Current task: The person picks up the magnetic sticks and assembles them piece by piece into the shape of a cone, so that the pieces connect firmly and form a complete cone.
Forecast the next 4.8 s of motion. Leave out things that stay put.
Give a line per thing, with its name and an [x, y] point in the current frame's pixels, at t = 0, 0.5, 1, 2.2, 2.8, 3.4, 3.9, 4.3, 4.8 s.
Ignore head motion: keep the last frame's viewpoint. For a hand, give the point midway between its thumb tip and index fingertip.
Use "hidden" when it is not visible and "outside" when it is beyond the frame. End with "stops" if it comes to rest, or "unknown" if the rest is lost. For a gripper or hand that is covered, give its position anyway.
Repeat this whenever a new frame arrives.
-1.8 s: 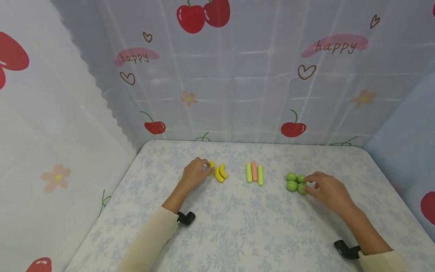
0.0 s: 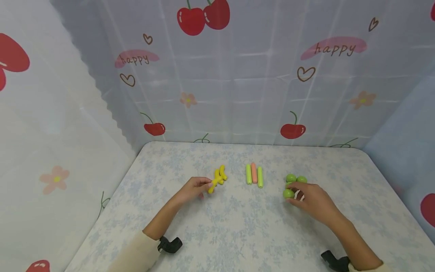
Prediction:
curved yellow magnetic stick: [215, 184] [226, 197] [232, 202] [232, 221] [231, 220] [230, 219] [230, 218] stops
curved yellow magnetic stick: [222, 172] [222, 172] [222, 172] [222, 172] [222, 172] [222, 174] [224, 176] [226, 179] [230, 179]
green magnetic ball: [288, 194] [271, 191] [251, 192] [239, 203] [236, 203] [234, 201] [234, 200] stops
left hand: [216, 184] [229, 199] [234, 204] [239, 212] [237, 211] [236, 210] [235, 208] stops
right hand: [288, 196] [272, 193] [251, 193] [240, 204] [235, 183] [225, 172] [226, 177] [228, 180] [232, 180]

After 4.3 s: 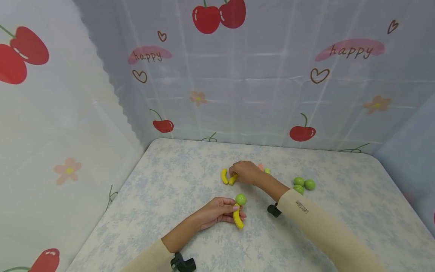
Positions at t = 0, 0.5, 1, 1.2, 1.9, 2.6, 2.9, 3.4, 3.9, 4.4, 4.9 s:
curved yellow magnetic stick: [237, 218] [237, 216] [238, 215] [238, 215] [239, 220] [241, 231] stops
curved yellow magnetic stick: [233, 179] [238, 178] [245, 181] [248, 182] [249, 191] [247, 198] stops
green magnetic ball: [241, 199] [240, 197] [239, 196] [239, 195] [240, 200] [239, 212] stops
green magnetic ball: [310, 184] [310, 184] [310, 184] [310, 184] [310, 184] [310, 184] [310, 184] [310, 184] [309, 184] [311, 184] [300, 179]
right hand: [235, 180] [240, 179] [248, 183] [251, 185] [252, 192] [249, 200] [254, 195] [300, 174] [312, 184] [312, 184] [302, 180]

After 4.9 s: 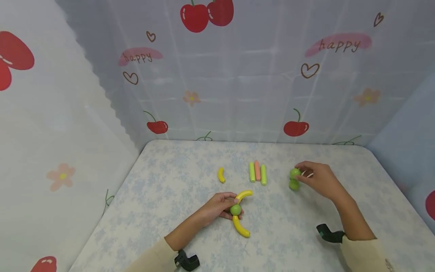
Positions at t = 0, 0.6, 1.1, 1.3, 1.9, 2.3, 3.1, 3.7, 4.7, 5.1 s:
curved yellow magnetic stick: [239, 228] [239, 228] [239, 228] [239, 228] [244, 233] [247, 236] stops
curved yellow magnetic stick: [244, 194] [243, 194] [243, 194] [243, 195] [242, 198] [237, 204] [234, 207] stops
curved yellow magnetic stick: [221, 175] [221, 175] [221, 175] [221, 175] [221, 175] [221, 175] [221, 175] [221, 175] [226, 178] [237, 175]
green magnetic ball: [236, 209] [235, 209] [235, 210] [235, 209] [237, 214] [236, 220] stops
green magnetic ball: [295, 174] [266, 192] [258, 195] [257, 194] [255, 195] [249, 196] [245, 199] stops
right hand: [297, 174] [268, 192] [260, 195] [259, 195] [257, 195] [252, 196] [246, 187] [229, 172] [229, 181] [237, 178]

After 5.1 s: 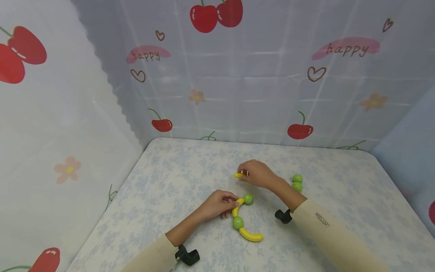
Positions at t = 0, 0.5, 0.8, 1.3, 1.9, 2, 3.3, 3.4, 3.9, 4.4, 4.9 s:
curved yellow magnetic stick: [250, 236] [251, 237] [251, 237] [252, 235] [252, 235] [252, 235] [252, 234] [252, 235] [252, 235] [251, 235] [261, 239]
curved yellow magnetic stick: [240, 175] [255, 184] [262, 194] [261, 199] stops
green magnetic ball: [238, 223] [238, 223] [238, 223] [238, 222] [238, 222] [239, 221] [238, 222] [238, 222] [239, 222] [239, 222] [245, 230]
green magnetic ball: [297, 187] [297, 187] [297, 187] [297, 187] [297, 187] [297, 187] [287, 203] [284, 206] [273, 216] [271, 213] [270, 211]
right hand: [240, 179] [254, 186] [259, 194] [258, 200] [260, 195] [263, 193] [285, 205] [283, 207] [274, 217] [272, 213] [270, 212]

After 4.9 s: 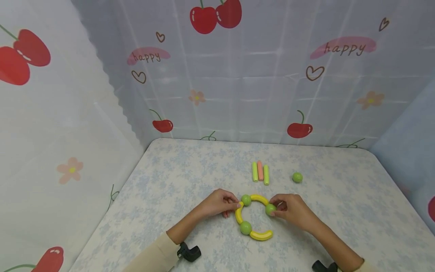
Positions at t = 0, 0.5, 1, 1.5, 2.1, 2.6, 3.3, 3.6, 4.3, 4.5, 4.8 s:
curved yellow magnetic stick: [262, 236] [266, 238] [269, 237] [270, 237] [272, 232] [269, 221] [269, 217] [268, 212] [266, 205] stops
curved yellow magnetic stick: [239, 212] [239, 218] [240, 221] [240, 222] [240, 226] [240, 227] [244, 228] [247, 228] [251, 227] stops
curved yellow magnetic stick: [260, 199] [257, 199] [255, 200] [257, 199] [249, 198] [240, 197] stops
green magnetic ball: [245, 228] [249, 233] [252, 235] [252, 234] [255, 235] [257, 230] [260, 227] [262, 223] [265, 219] stops
green magnetic ball: [246, 200] [244, 203] [243, 205] [244, 207] [238, 208] [233, 210] [233, 213] [235, 216] stops
green magnetic ball: [271, 209] [269, 208] [268, 207] [268, 206] [262, 201] [253, 196] stops
left hand: [242, 206] [240, 213] [240, 208] [257, 200] [249, 199] [243, 197] [242, 199] stops
right hand: [271, 210] [270, 208] [269, 207] [269, 206] [268, 201] [273, 214] [271, 212] [268, 207] [264, 201] stops

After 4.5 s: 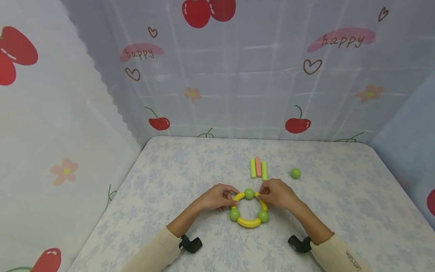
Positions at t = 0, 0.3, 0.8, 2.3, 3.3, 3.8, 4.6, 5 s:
curved yellow magnetic stick: [249, 224] [250, 224] [249, 222] [249, 222] [249, 222] [249, 222] [244, 221] [238, 219]
green magnetic ball: [264, 216] [264, 216] [263, 216] [263, 216] [263, 216] [263, 216] [260, 218] [255, 222]
green magnetic ball: [235, 215] [235, 214] [235, 212] [235, 212] [235, 212] [235, 212] [233, 207] [232, 204]
straight light green magnetic stick: [264, 171] [264, 171] [264, 170] [266, 167] [254, 177] [251, 181] [254, 182] [256, 185]
right hand: [261, 198] [260, 197] [265, 175] [268, 170] [255, 181] [252, 185] [257, 187] [259, 191]

